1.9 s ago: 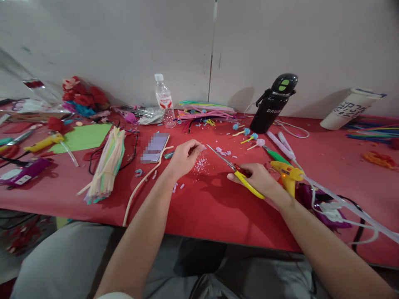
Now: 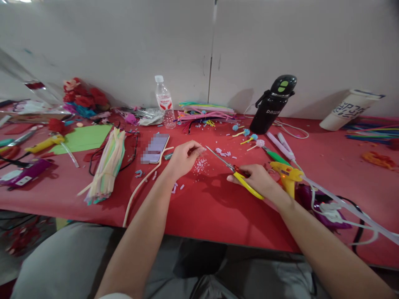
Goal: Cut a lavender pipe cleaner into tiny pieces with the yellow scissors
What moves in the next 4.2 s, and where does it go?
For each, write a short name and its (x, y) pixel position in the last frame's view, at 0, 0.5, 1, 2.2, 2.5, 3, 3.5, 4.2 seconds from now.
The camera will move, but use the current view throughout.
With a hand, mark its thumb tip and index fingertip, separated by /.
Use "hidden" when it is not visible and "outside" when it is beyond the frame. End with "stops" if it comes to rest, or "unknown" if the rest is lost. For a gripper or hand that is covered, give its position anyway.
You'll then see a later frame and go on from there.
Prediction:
yellow-handled scissors: (237, 174) (239, 169) (249, 157) (246, 160) (242, 163) (237, 170) (235, 173) (235, 174)
short lavender pipe cleaner piece: (205, 149) (183, 171) hidden hidden hidden hidden hidden hidden
short lavender pipe cleaner piece: hidden hidden hidden (221, 144) (210, 142) (198, 147) (199, 147) (202, 150)
left hand: (204, 149)/(202, 153) (183, 170)/(183, 173) (212, 154)/(214, 155) (221, 145)/(224, 145) (210, 142)/(209, 146) (197, 150)/(197, 150) (197, 147)/(196, 151) (200, 148)/(200, 154)
right hand: (230, 180)/(249, 180) (231, 175)/(251, 176) (241, 161)/(260, 167) (238, 163)/(255, 169) (235, 167)/(253, 171) (231, 176)/(247, 177) (229, 178)/(245, 178) (229, 179)/(245, 180)

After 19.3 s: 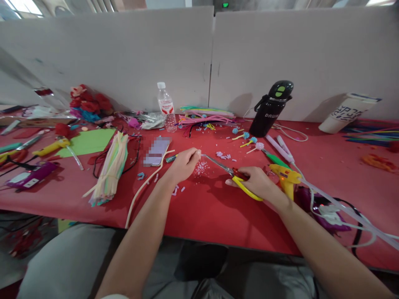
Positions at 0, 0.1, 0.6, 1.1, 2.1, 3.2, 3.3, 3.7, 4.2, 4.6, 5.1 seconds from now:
yellow-handled scissors: (235, 176) (235, 176) (235, 176) (235, 176) (245, 162) (244, 162) (245, 162) (244, 162) (240, 168) (235, 173) (236, 173)
short lavender pipe cleaner piece: hidden hidden hidden hidden hidden hidden hidden (221, 150) (206, 148) (206, 145) (211, 146)
left hand: (201, 152)/(197, 161) (201, 152)/(197, 161) (201, 153)/(199, 160) (200, 154)/(198, 161) (215, 159)/(215, 159) (221, 154)/(220, 153) (221, 153)/(220, 154) (219, 149)/(219, 153) (203, 146)/(202, 153) (203, 145)/(204, 153) (208, 148)/(209, 157)
right hand: (229, 183)/(246, 182) (229, 183)/(247, 183) (228, 183)/(246, 182) (229, 182)/(246, 182) (237, 167)/(251, 172) (237, 166)/(252, 171) (237, 166)/(252, 171) (237, 166)/(252, 171) (232, 173)/(250, 175) (228, 179)/(245, 180) (229, 178)/(246, 180)

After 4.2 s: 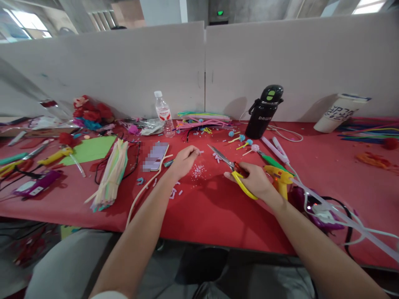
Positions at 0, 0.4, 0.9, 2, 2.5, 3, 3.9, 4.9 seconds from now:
yellow-handled scissors: (234, 171) (230, 176) (231, 176) (230, 178) (234, 172) (230, 178) stops
left hand: (198, 151)/(197, 157) (197, 150)/(199, 157) (202, 152)/(204, 161) (204, 153)/(204, 160) (201, 154)/(201, 161) (194, 154)/(189, 164) (196, 154)/(194, 164) (196, 155)/(194, 164)
right hand: (227, 176)/(245, 177) (223, 182)/(240, 183) (224, 180)/(240, 182) (222, 182)/(241, 185) (226, 176)/(243, 180) (224, 183)/(240, 184) stops

